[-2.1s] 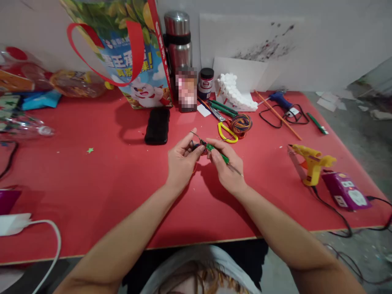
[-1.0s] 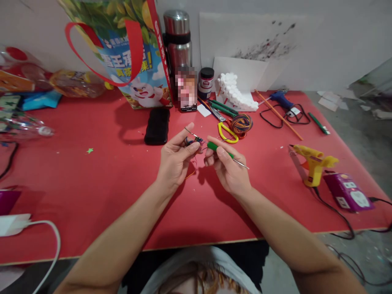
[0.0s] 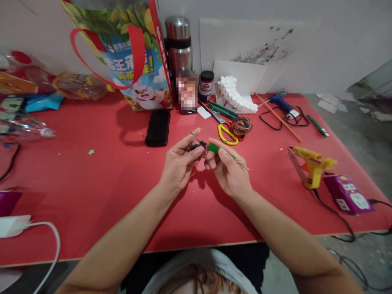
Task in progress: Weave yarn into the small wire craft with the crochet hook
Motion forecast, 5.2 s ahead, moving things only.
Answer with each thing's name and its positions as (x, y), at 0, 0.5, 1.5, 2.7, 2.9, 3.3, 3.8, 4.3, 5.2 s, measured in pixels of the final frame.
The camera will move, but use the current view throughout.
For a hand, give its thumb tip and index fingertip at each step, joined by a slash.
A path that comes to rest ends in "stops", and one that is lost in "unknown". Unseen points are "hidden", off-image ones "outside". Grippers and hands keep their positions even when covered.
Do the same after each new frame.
left hand: (207, 148)/(200, 130) (204, 149)/(195, 128) (209, 153)/(202, 129) (209, 151)/(193, 120) (207, 149)/(193, 121) (204, 150)/(191, 116) (202, 148)/(191, 118) (200, 148)/(190, 118) (201, 146)/(194, 119)

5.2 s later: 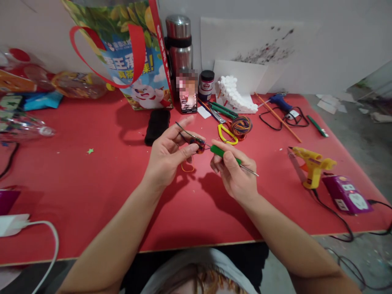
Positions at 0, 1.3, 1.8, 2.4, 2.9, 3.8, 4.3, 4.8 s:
small wire craft with multicolored yarn: (197, 145) (199, 152) (197, 151) (193, 148) (190, 149) (188, 151) (185, 152) (183, 153)
left hand: (201, 145)/(194, 118) (209, 153)/(188, 113) (202, 148)/(196, 123) (197, 148)/(189, 115) (196, 148)/(184, 109) (192, 149)/(188, 114) (191, 149)/(190, 115) (188, 149)/(190, 116)
right hand: (225, 153)/(217, 141) (221, 152)/(212, 143) (224, 150)/(212, 142) (225, 153)/(214, 143) (224, 155)/(215, 144) (223, 156)/(214, 146) (222, 158)/(212, 147) (222, 158)/(212, 149)

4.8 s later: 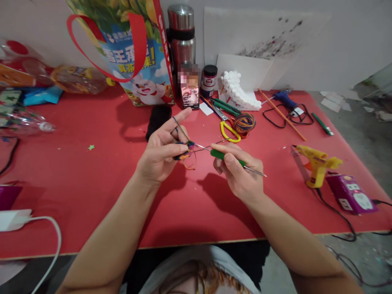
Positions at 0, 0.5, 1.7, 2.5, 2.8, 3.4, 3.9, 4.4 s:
green-handled crochet hook: (222, 156) (222, 159) (227, 161) (227, 147) stops
small wire craft with multicolored yarn: (185, 150) (181, 150) (194, 161) (199, 150) (200, 150) (198, 147) (200, 151) (195, 150)
left hand: (191, 146)/(193, 112) (183, 148)/(196, 115) (200, 162)/(218, 139) (210, 149)/(204, 122) (212, 149)/(204, 124) (207, 143)/(202, 125) (211, 147)/(203, 126) (204, 144)/(195, 123)
right hand: (225, 156)/(215, 146) (224, 158)/(214, 149) (231, 156)/(216, 157) (231, 143)/(220, 139) (230, 139)/(222, 138) (227, 141)/(218, 138) (231, 139)/(220, 139) (232, 142)/(221, 136)

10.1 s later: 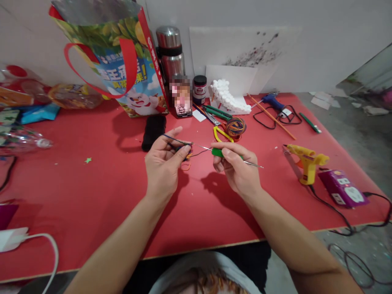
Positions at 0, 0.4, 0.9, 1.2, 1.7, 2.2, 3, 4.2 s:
left hand: (192, 145)/(180, 129) (193, 147)/(182, 130) (194, 147)/(182, 130) (193, 146)/(182, 130) (193, 147)/(182, 129) (200, 151)/(189, 132) (193, 146)/(183, 132) (200, 151)/(195, 141)

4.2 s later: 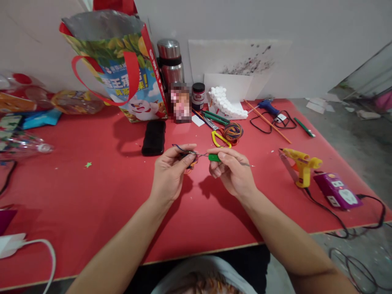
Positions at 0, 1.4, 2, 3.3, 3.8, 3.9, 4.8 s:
green-handled crochet hook: (217, 158) (219, 155) (219, 156) (215, 155) (216, 156) (215, 156) (209, 158)
left hand: (198, 155)/(194, 146) (195, 150)/(188, 150) (196, 151)/(190, 150) (207, 161)/(199, 140) (205, 161)/(194, 134) (206, 161)/(193, 133) (200, 157)/(176, 126)

